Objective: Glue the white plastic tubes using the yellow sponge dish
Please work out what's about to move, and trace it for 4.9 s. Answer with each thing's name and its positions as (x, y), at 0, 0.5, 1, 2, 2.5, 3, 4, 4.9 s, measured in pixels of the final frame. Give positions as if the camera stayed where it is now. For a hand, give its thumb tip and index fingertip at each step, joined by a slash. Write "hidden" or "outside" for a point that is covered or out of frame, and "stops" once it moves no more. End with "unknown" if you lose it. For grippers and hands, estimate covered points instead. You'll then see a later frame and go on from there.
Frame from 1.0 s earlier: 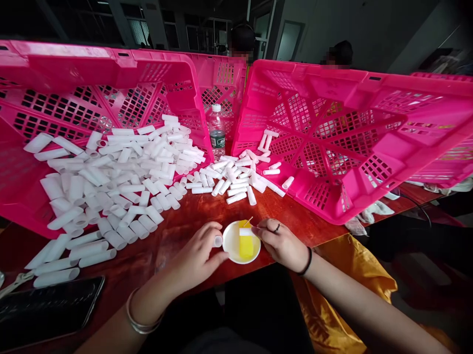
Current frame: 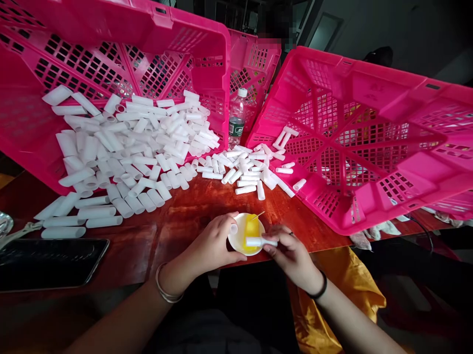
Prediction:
narrow white plastic tube: (261, 242) (256, 244) (256, 248) (274, 252) (298, 298) hidden hidden hidden
wide white plastic tube: (233, 229) (231, 227) (237, 235) (251, 252) (286, 299) hidden hidden hidden
left hand: (243, 259)/(239, 227) (237, 244)/(237, 225) (229, 235)/(239, 228) (245, 256)/(250, 256) (288, 317)/(285, 302) (236, 239)/(238, 219) (245, 254)/(240, 207) (246, 261)/(239, 209)
right hand: (266, 246)/(261, 241) (269, 255)/(261, 253) (267, 243)/(266, 244) (276, 259)/(268, 255) (314, 284)/(312, 306) unknown

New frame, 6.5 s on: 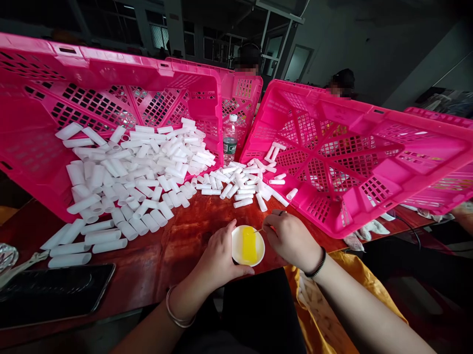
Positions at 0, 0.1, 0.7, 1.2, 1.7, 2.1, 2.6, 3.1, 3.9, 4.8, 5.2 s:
thin wooden stick: (259, 230) (253, 230) (250, 226) (250, 226) (250, 226) (250, 226) (250, 226) (246, 221) (244, 224) stops
narrow white plastic tube: hidden (261, 202) (261, 202) (275, 229) (269, 235) (259, 235) (257, 234) (256, 234) (255, 236) (268, 247) (282, 297)
narrow white plastic tube: hidden (210, 192) (213, 193) (202, 231) (244, 206) stops
wide white plastic tube: hidden hidden hidden hidden hidden (207, 211) (209, 231) (233, 238) (231, 240) (246, 248) (271, 302)
left hand: (252, 273)/(237, 219) (255, 276)/(237, 221) (209, 197)/(212, 196) (195, 237)/(198, 228) (196, 203)/(203, 199) (205, 215)/(208, 212) (202, 236)/(212, 228) (245, 272)/(242, 231) (239, 272)/(240, 232) (241, 251)/(247, 241) (277, 300)/(276, 313)
right hand: (267, 226)/(265, 233) (258, 226)/(257, 233) (269, 198)/(265, 200) (280, 229)/(272, 222) (279, 240)/(269, 229) (269, 240)/(259, 227) (265, 237)/(258, 225) (266, 238)/(258, 235) (267, 243)/(260, 240) (270, 254)/(265, 244) (285, 281)/(286, 298)

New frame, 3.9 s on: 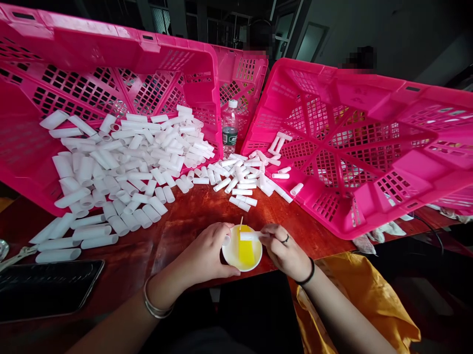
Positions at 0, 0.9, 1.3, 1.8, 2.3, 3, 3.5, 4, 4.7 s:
narrow white plastic tube: (253, 236) (264, 253) (278, 316) hidden hidden hidden hidden hidden hidden
narrow white plastic tube: (239, 204) (239, 204) (239, 204) (240, 206) (276, 233) (251, 240) (252, 240) (252, 242) (257, 209)
wide white plastic tube: (226, 239) (240, 252) (265, 318) hidden hidden hidden hidden hidden hidden
wide white plastic tube: hidden hidden hidden hidden hidden (226, 245) (228, 243) (226, 243) (212, 233)
left hand: (234, 274)/(236, 231) (235, 255)/(242, 243) (272, 318)/(271, 328) (164, 208)/(172, 211) (150, 211)/(167, 209) (241, 277)/(231, 240) (238, 274)/(235, 233) (235, 275)/(234, 235) (216, 239)/(217, 231)
right hand: (265, 244)/(258, 240) (267, 260)/(261, 250) (281, 296)/(283, 316) (247, 207)/(245, 207) (286, 237)/(275, 228) (263, 243)/(255, 231) (263, 245)/(256, 241) (262, 246)/(256, 236) (265, 211)/(261, 205)

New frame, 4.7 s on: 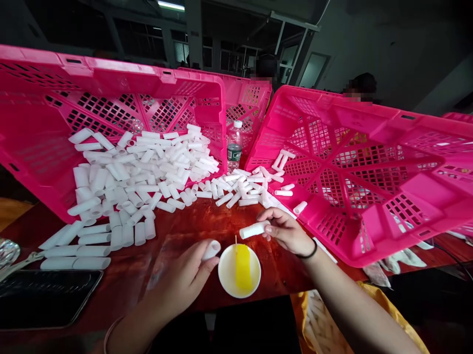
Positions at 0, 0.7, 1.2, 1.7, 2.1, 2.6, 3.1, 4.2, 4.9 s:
narrow white plastic tube: (254, 229) (272, 311) outside hidden hidden hidden hidden hidden hidden
wide white plastic tube: (211, 250) (240, 292) outside hidden hidden hidden hidden hidden hidden
narrow white plastic tube: (325, 250) (325, 250) (325, 250) (322, 247) (266, 273) (248, 266) (248, 268) (248, 273) (246, 309)
wide white plastic tube: hidden hidden hidden hidden (118, 240) (191, 272) (216, 261) (215, 269) (230, 298)
left hand: (214, 256)/(216, 247) (246, 303)/(245, 304) outside/(254, 327) (106, 244)/(114, 241) (117, 236)/(123, 234) (194, 275)/(196, 252) (231, 292)/(225, 266) (217, 278)/(221, 267) (226, 308)/(229, 301)
right hand: (265, 230)/(261, 223) (270, 271)/(270, 286) (315, 328)/outside (316, 241)/(320, 245) (275, 279)/(271, 270) (262, 269)/(253, 258) (263, 275)/(253, 267) (258, 279)/(256, 268) (251, 294)/(249, 303)

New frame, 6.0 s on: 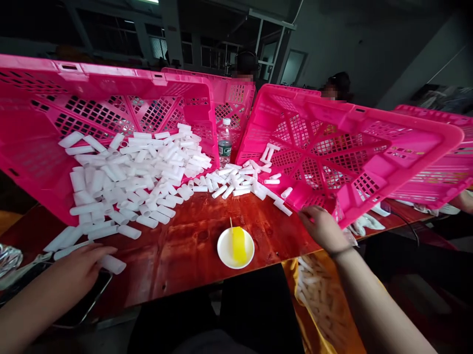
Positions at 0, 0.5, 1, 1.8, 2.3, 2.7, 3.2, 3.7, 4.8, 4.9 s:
narrow white plastic tube: (282, 208) (256, 242) (246, 246) (245, 249) (247, 250) (248, 253) (293, 313) hidden hidden hidden
wide white plastic tube: (112, 264) (147, 249) (207, 248) (220, 251) (214, 242) (232, 256) (268, 314) hidden hidden hidden
narrow white plastic tube: hidden (270, 199) (270, 199) (270, 199) (270, 199) (270, 199) (270, 199) hidden (241, 256) (241, 256)
wide white plastic tube: (99, 251) (99, 251) (99, 251) (99, 251) (99, 251) (99, 251) (99, 251) (145, 247) (215, 245) (214, 244)
left hand: (106, 260)/(116, 251) (144, 251)/(149, 244) (214, 255)/(214, 241) (235, 274)/(230, 235) (223, 250)/(221, 240) (226, 261)/(233, 250) (226, 312)/(225, 285) (152, 246)/(147, 241) (234, 275)/(228, 234) (235, 275)/(228, 235)
right hand: (297, 215)/(301, 219) (261, 243)/(261, 239) (254, 249)/(247, 245) (254, 255)/(249, 251) (257, 256)/(254, 253) (250, 247)/(249, 255) (301, 316)/(295, 311) unknown

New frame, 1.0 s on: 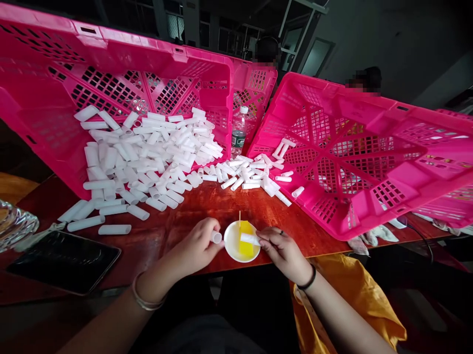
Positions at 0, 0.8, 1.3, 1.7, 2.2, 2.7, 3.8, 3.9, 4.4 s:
narrow white plastic tube: (253, 240) (252, 243) (254, 244) (257, 248) (299, 313) hidden hidden hidden hidden
wide white plastic tube: (216, 237) (228, 242) (224, 232) (244, 249) (279, 314) hidden hidden hidden hidden
narrow white plastic tube: (283, 199) (283, 199) (283, 199) (283, 199) (283, 199) hidden (252, 251) stops
wide white plastic tube: (115, 229) (115, 229) (115, 229) (115, 229) (115, 229) (154, 228) (228, 236) stops
left hand: (220, 245)/(221, 231) (240, 266)/(238, 227) (230, 241)/(228, 231) (234, 252)/(241, 243) (232, 303)/(231, 276) (159, 228)/(154, 222) (239, 266)/(236, 226) stops
right hand: (262, 244)/(255, 239) (261, 250)/(257, 245) (265, 251)/(262, 249) (261, 242)/(258, 250) (308, 317)/(302, 312) unknown

